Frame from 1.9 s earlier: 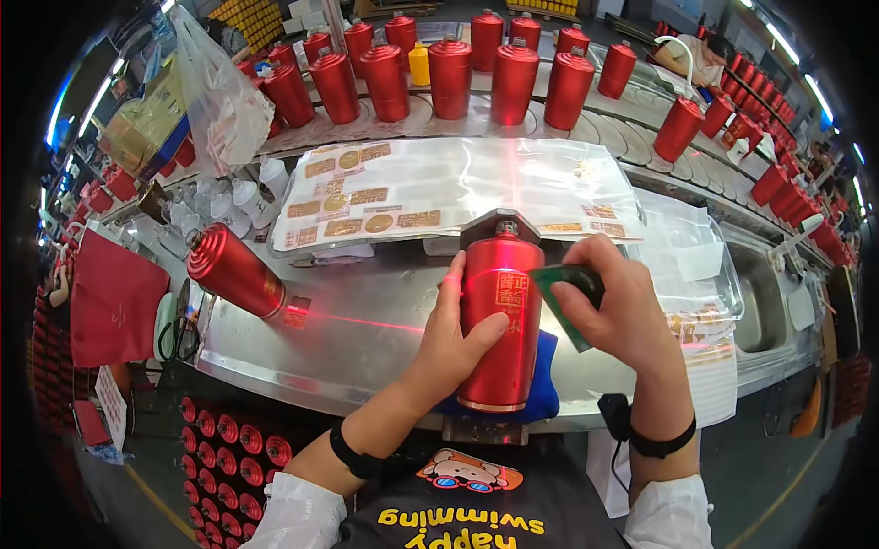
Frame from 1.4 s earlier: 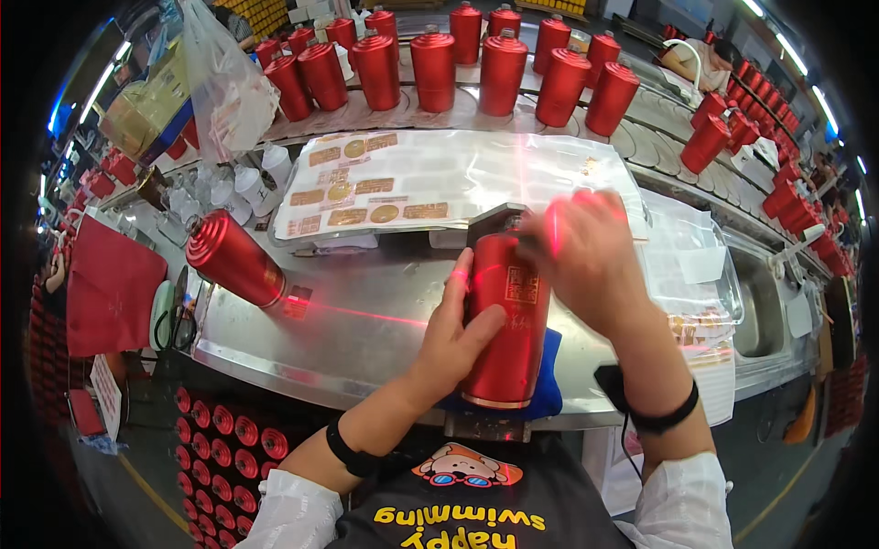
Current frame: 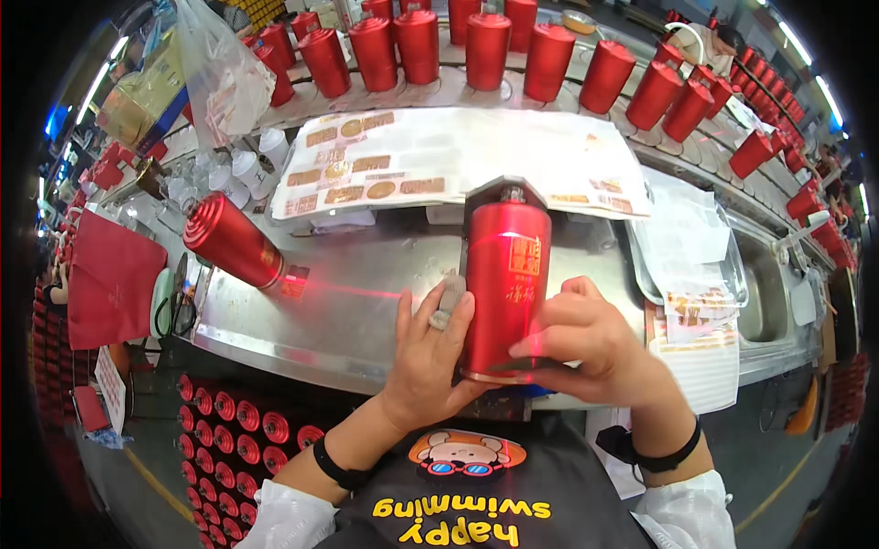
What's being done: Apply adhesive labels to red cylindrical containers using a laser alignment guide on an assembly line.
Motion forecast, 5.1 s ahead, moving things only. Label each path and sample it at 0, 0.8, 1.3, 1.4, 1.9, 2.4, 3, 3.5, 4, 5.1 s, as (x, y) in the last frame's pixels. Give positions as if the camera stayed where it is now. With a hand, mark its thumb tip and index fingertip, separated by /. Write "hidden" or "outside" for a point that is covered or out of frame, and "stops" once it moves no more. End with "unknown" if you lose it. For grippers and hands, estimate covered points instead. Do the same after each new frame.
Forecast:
green plastic scraper: (533, 362) (528, 356) (596, 273) (596, 287) (557, 276) (518, 388) (518, 399) (511, 404) (538, 410) (567, 382)
left hand: (501, 376)/(469, 293) (499, 380)/(471, 293) (498, 359)/(504, 257) (517, 296)/(535, 227) (492, 274)/(505, 226) (486, 191)/(512, 204) (492, 381)/(461, 281) (493, 371)/(467, 284) (475, 370)/(465, 316) (471, 390)/(488, 387)
right hand: (529, 378)/(525, 361) (526, 350)/(529, 334) (593, 253)/(594, 253) (600, 263)/(599, 261) (549, 263)/(554, 250) (533, 403)/(536, 392) (535, 405)/(539, 396) (526, 417)/(524, 408) (533, 416)/(544, 401) (557, 379)/(565, 368)

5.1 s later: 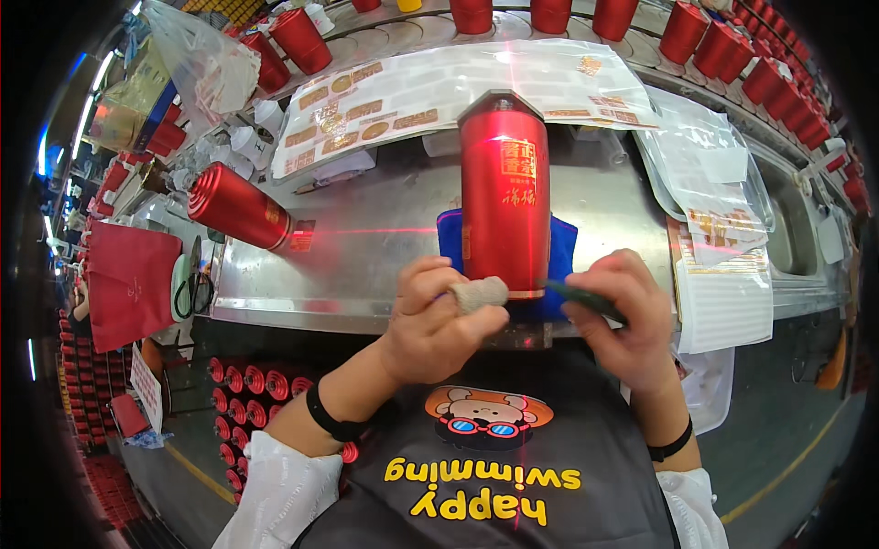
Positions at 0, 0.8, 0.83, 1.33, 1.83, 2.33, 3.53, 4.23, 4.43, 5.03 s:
green plastic scraper: (584, 298) (528, 338) (526, 325) (541, 314) (546, 343) (527, 316) (542, 316) (540, 334) (562, 321) (587, 306)
left hand: (482, 319)/(497, 312) (502, 296)/(462, 212) (502, 296)/(462, 211) (510, 298)/(461, 206) (511, 296)/(461, 207) (503, 291)/(463, 211) (503, 293)/(474, 207) (500, 292)/(477, 204) (515, 291)/(492, 197) (519, 299)/(466, 197)
right hand: (572, 296)/(580, 283) (554, 336)/(542, 317) (555, 338)/(544, 319) (553, 332)/(551, 304) (550, 350)/(543, 329) (546, 340)/(542, 319) (560, 333)/(548, 315) (560, 341)/(547, 325) (565, 329)/(567, 307) (577, 311)/(586, 291)

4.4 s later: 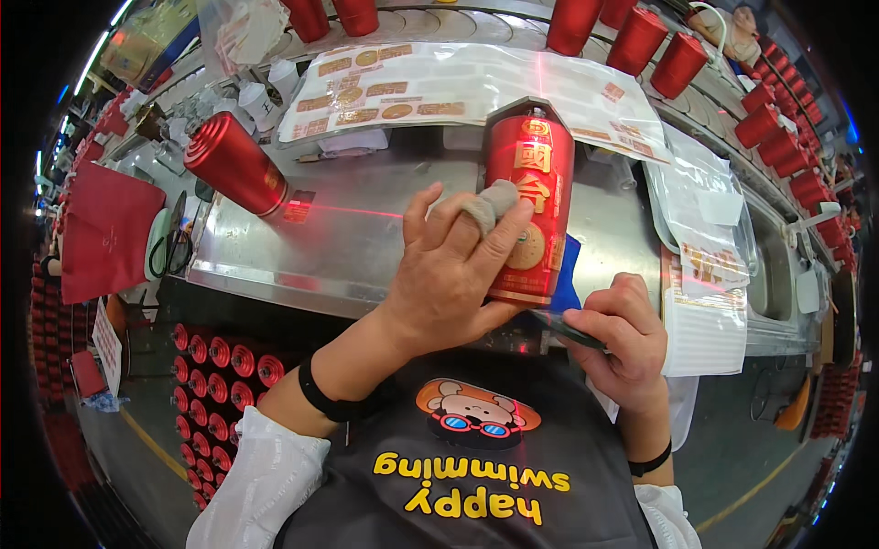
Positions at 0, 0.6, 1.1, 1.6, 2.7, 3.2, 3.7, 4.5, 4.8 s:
green plastic scraper: (566, 329) (587, 319) (588, 322) (524, 314) (524, 321) stops
left hand: (519, 295)/(520, 199) (521, 303)/(491, 195) (520, 300)/(497, 198) (509, 295)/(524, 199) (506, 304)/(480, 210) (509, 293)/(508, 214) (522, 291)/(536, 217) (517, 291)/(528, 220) (504, 293)/(500, 219)
right hand: (565, 338)/(574, 317) (577, 322)/(589, 305) (571, 330)/(585, 311) (539, 339)/(539, 326) (544, 338)/(542, 326) (549, 336)/(548, 321) stops

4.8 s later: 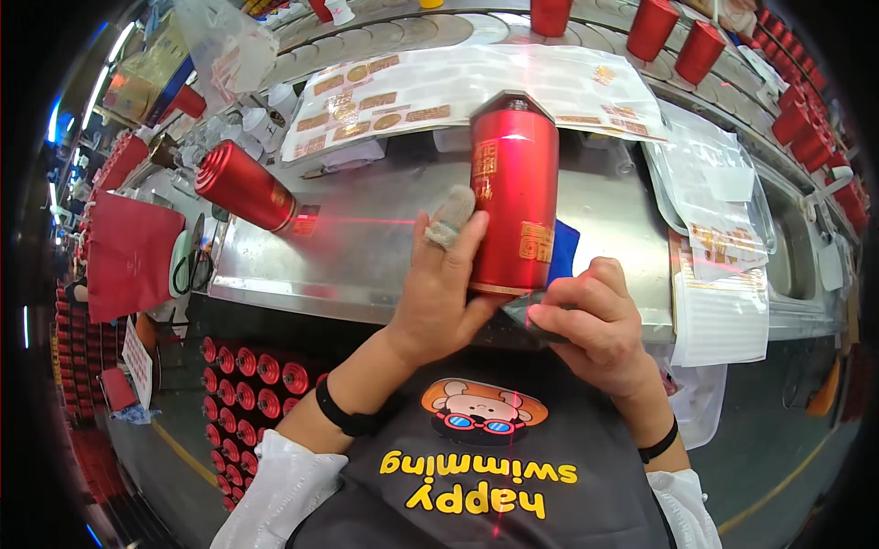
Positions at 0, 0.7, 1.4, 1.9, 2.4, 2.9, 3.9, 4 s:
red bottle with gold labels: (512, 198) (505, 199) (507, 201) (510, 200) (509, 211) (508, 205) (517, 219) (522, 216)
green plastic scraper: (523, 313) (517, 315) (539, 311) (589, 216) (567, 200) (599, 216) (636, 185) (651, 184)
left hand: (501, 289)/(484, 214) (503, 298)/(477, 217) (506, 302)/(471, 218) (494, 296)/(453, 224) (497, 311)/(498, 235) (493, 297)/(486, 232) (521, 102)/(531, 121) (516, 99)/(526, 117)
right hand: (548, 329)/(541, 315) (540, 332)/(536, 320) (555, 330)/(554, 311) (570, 224)/(580, 208) (549, 193)/(554, 174) (586, 197)/(594, 190) (627, 174)/(630, 158) (643, 171)/(645, 154)

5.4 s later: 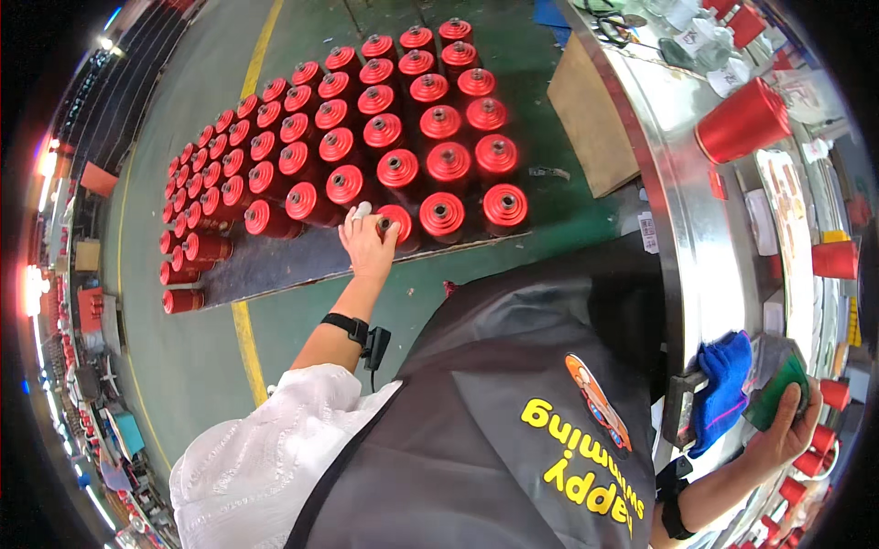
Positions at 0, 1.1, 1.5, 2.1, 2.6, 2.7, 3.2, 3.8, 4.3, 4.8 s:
green plastic scraper: (777, 388) hidden hidden hidden hidden hidden (692, 456) (691, 459) (690, 461) (701, 440)
red bottle with gold labels: (743, 121) (779, 202) (728, 384) (732, 385) (733, 380) (732, 379) (735, 374) (739, 377) (734, 372) (735, 371)
left hand: (396, 226)/(380, 217) (832, 172)/(825, 179) (799, 357)/(784, 376) (807, 360)/(788, 380) (719, 404)/(763, 357) (696, 411)/(756, 364) (694, 408)/(758, 362) (699, 410)/(767, 387) (689, 403)/(764, 363) (690, 405)/(764, 363)
right hand: (794, 394)/(805, 381) (726, 425)/(769, 414) (686, 431)/(739, 424) (688, 428)/(740, 431) (684, 421)/(733, 432) (684, 423)/(732, 433) (686, 444)/(705, 447) (689, 446)/(699, 457) (686, 448)/(699, 458) (684, 453)/(703, 457)

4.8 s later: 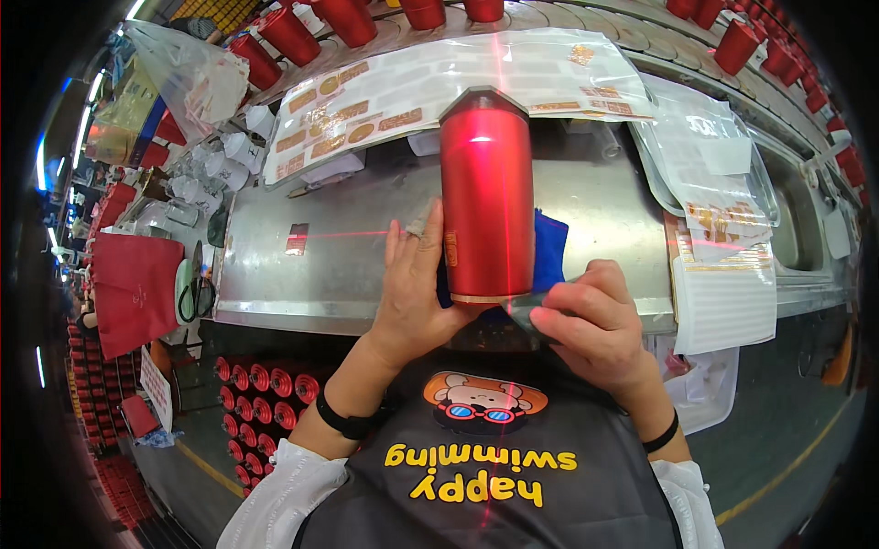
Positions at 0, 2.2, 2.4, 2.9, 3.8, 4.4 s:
green plastic scraper: (527, 312) (558, 318) (558, 317) (562, 316) hidden hidden
red bottle with gold labels: (486, 203) (486, 203) (485, 202) (487, 204) (481, 209) (479, 220)
left hand: (497, 303)/(435, 198) (498, 302)/(441, 193) (501, 303)/(444, 195) (507, 304)/(454, 190) (487, 302)/(429, 203) (483, 315)/(428, 217)
right hand: (548, 330)/(547, 318) (559, 328)/(565, 309) (560, 327)/(565, 309) (561, 321)/(566, 307) (762, 227)/(749, 207) (735, 159)/(752, 167)

